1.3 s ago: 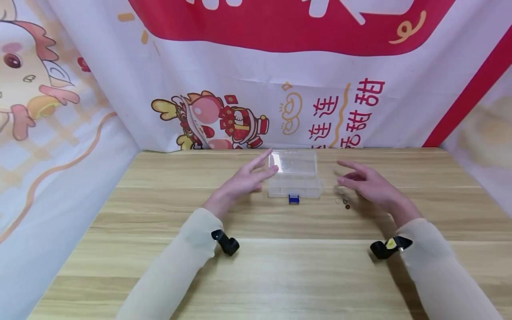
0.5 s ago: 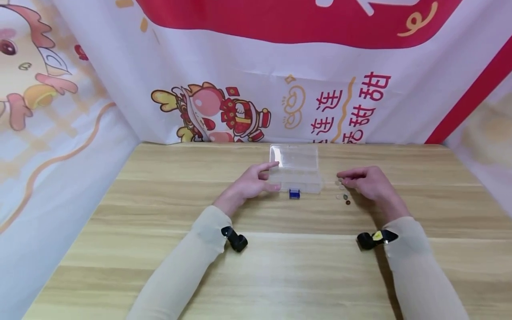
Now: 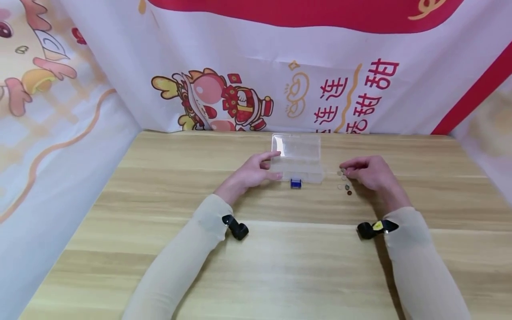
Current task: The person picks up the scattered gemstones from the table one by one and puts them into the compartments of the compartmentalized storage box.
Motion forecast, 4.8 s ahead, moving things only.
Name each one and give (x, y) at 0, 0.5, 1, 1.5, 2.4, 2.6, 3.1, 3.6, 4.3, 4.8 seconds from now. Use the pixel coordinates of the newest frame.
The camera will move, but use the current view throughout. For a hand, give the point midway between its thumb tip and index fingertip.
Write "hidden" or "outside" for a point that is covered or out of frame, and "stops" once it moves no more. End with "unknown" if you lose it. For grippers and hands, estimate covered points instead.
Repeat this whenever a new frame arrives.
small clear gemstone: (342, 170) (343, 169) (340, 166) (332, 160) (321, 164) (320, 164) (320, 164) (320, 164) (320, 164) (316, 166)
right hand: (337, 169) (338, 169) (336, 165) (328, 160) (318, 163) stops

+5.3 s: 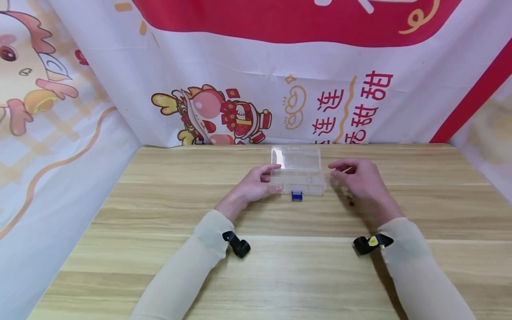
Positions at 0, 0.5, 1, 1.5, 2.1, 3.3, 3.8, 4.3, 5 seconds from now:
small pale yellowish gemstone: hidden (341, 184) (341, 184) (339, 186) (337, 184) (330, 170) (325, 168) (320, 168) (311, 170)
right hand: (326, 170) (334, 171) (336, 179) (335, 185) (333, 181) (326, 170) (322, 169) (317, 169) (308, 170)

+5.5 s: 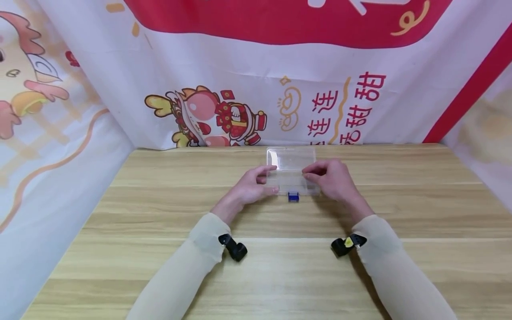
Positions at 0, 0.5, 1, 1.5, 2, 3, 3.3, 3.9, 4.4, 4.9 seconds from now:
right hand: (300, 174) (300, 175) (300, 175) (299, 176) (299, 176) (300, 176) (300, 176) (300, 176) (302, 174) (315, 175)

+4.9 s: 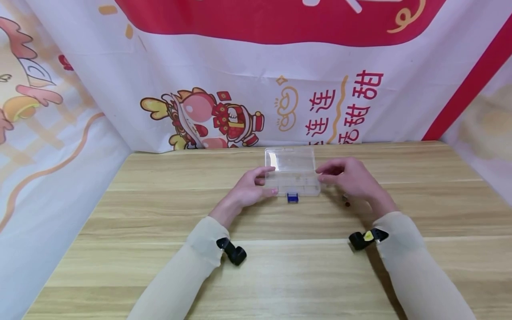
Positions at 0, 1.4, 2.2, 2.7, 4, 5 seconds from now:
small pale gray gemstone: hidden (342, 189) (341, 187) (339, 185) (333, 182) (326, 172)
right hand: (314, 176) (337, 185) (334, 186) (334, 184) (328, 180) (322, 173)

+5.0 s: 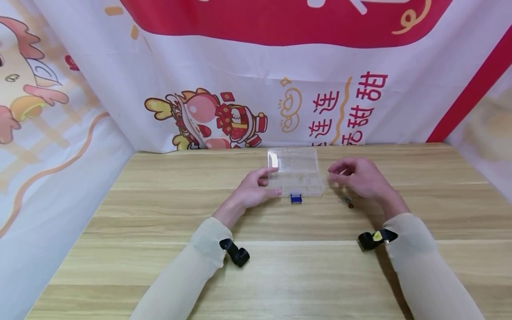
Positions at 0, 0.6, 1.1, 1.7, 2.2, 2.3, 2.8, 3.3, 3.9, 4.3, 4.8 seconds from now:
small pale gray gemstone: (330, 173) (323, 172) (317, 172) (311, 174) (309, 175) (307, 175) (303, 177) (300, 180) stops
right hand: (325, 175) (319, 174) (314, 173) (309, 175) (306, 176) (305, 176) (301, 177) (297, 180) (296, 184) stops

